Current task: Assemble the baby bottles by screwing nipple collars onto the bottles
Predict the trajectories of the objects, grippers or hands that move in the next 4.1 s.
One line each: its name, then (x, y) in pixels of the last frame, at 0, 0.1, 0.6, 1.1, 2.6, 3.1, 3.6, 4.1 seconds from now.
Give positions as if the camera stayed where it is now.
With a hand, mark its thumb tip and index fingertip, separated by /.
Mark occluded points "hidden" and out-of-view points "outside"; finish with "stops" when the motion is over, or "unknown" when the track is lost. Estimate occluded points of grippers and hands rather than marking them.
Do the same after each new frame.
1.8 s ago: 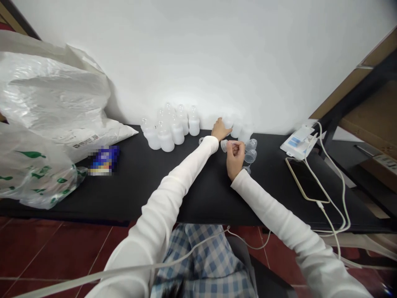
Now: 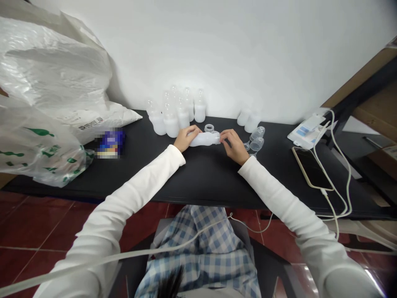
left hand: (200, 129)/(201, 135) (200, 129)/(201, 136) (200, 129)/(201, 136) (203, 131)/(203, 137) (202, 130)/(203, 137) (204, 137)/(204, 135) (209, 142)/(208, 131) (207, 140)/(214, 132)
right hand: (223, 140)/(219, 143) (223, 141)/(220, 143) (220, 141)/(218, 134) (220, 139)/(218, 133) (216, 149)/(221, 143) (216, 146)/(221, 146) (219, 141)/(220, 136) (221, 139)/(222, 134)

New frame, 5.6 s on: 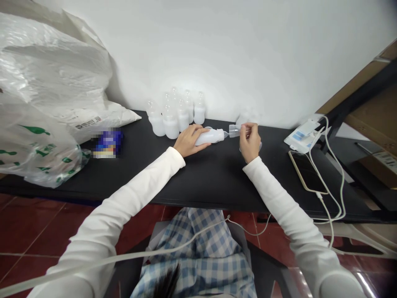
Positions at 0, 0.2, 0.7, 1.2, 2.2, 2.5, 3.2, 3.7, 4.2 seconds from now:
white plastic baby bottle: (207, 137) (207, 138) (206, 141) (207, 145) (211, 143) (207, 131) (196, 127) (195, 127) (195, 122)
collar with clear nipple: (221, 135) (221, 135) (222, 138) (223, 142) (223, 143) (219, 128) (196, 117) (194, 116) (195, 113)
clear dome bottle cap: (234, 131) (229, 134) (228, 138) (228, 142) (228, 142) (226, 127) (197, 108) (195, 107) (195, 104)
left hand: (210, 144)/(208, 130) (210, 144)/(208, 130) (210, 147)/(208, 133) (214, 147)/(213, 139) (214, 149)/(217, 135) (210, 138)/(208, 123) (201, 131)/(188, 116) (199, 131)/(191, 121) (196, 134)/(197, 128)
right hand: (244, 125)/(242, 126) (236, 128)/(235, 130) (236, 133)/(231, 134) (236, 134)/(229, 137) (233, 134)/(229, 141) (233, 133)/(231, 131) (217, 147)/(214, 139) (222, 143)/(221, 137) (224, 142)/(225, 143)

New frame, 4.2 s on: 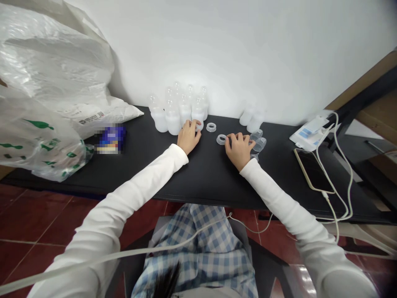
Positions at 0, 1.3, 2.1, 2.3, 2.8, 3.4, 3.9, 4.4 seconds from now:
translucent collar ring: (221, 139) (212, 138) (205, 129) (210, 131) (215, 132) (220, 135) stops
clear silicone nipple: hidden hidden hidden (229, 141) (219, 140) stops
left hand: (198, 131)/(200, 125) (213, 142)/(215, 137) (202, 125)/(206, 128) (207, 128)/(208, 129) (214, 132)/(215, 130) (221, 138)/(223, 131) (221, 139)/(219, 133) (220, 142)/(214, 135)
right hand: (227, 139)/(229, 140) (232, 138)/(230, 136) (234, 142)/(229, 139) (232, 140)/(227, 137) (223, 139)/(218, 135) (222, 137)/(221, 137) (221, 138)/(220, 132) (220, 139)/(223, 136)

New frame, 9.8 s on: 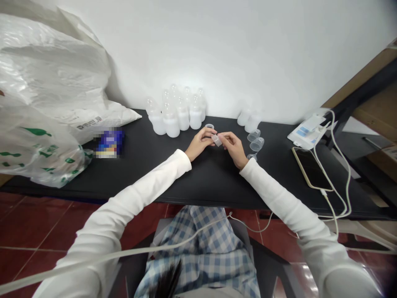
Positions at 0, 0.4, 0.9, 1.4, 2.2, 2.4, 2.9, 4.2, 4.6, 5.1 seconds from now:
translucent collar ring: (217, 140) (251, 122) (274, 117) (248, 125) (220, 137) (219, 139) stops
clear silicone nipple: (220, 138) (255, 126) (278, 122) (252, 127) (225, 136) (224, 139) (223, 138) (224, 140) (226, 142) (227, 142)
white plastic baby bottle: (252, 123) (254, 121) (255, 120) (222, 136) (203, 138) (204, 141) (202, 141) (204, 139) (206, 138) (207, 136)
left hand: (216, 140)/(215, 134) (228, 136)/(230, 129) (263, 123)/(251, 116) (223, 143)/(222, 128) (207, 142)/(204, 133) (207, 140)/(204, 136) (201, 130)/(203, 137) (208, 146)/(212, 131) (207, 141)/(214, 133) (204, 137)/(214, 135)
right hand: (220, 135)/(220, 136) (248, 120)/(253, 120) (277, 113)/(279, 116) (244, 122)/(244, 120) (224, 140)/(223, 140) (225, 140)/(222, 144) (223, 141)/(220, 139) (217, 145)/(219, 135) (216, 147)/(221, 138) (216, 146)/(221, 138)

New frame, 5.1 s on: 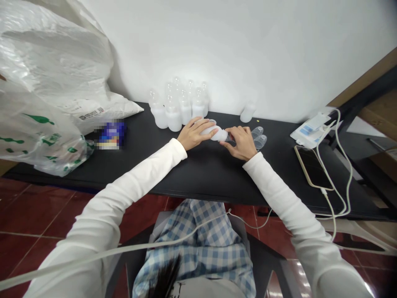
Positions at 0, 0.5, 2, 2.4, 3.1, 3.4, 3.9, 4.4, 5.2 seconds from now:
translucent collar ring: (223, 136) (221, 131) (223, 129) (225, 135) (226, 139) (218, 128) (194, 114) (191, 112) (190, 113)
clear silicone nipple: (229, 138) (228, 133) (229, 129) (230, 135) (226, 131) (224, 129) (195, 107) (192, 105) (190, 105)
white plastic baby bottle: (210, 131) (208, 128) (209, 131) (211, 137) (214, 137) (205, 129) (194, 126) (190, 122) (190, 124)
clear dome bottle cap: (257, 132) hidden (228, 128) (230, 135) (231, 139) (225, 129) (195, 104) (192, 102) (190, 103)
left hand: (206, 132)/(217, 130) (205, 130)/(215, 125) (211, 137)/(213, 122) (214, 144)/(216, 128) (213, 142)/(221, 130) (208, 135)/(207, 122) (199, 126)/(186, 110) (196, 123)/(185, 105) (216, 133)/(215, 123)
right hand: (218, 142)/(223, 134) (233, 129)/(235, 124) (233, 128)/(233, 123) (230, 130)/(230, 132) (234, 129)/(228, 136) (227, 132)/(228, 130) (222, 141)/(223, 143) (234, 144)/(239, 149) (244, 149)/(249, 147)

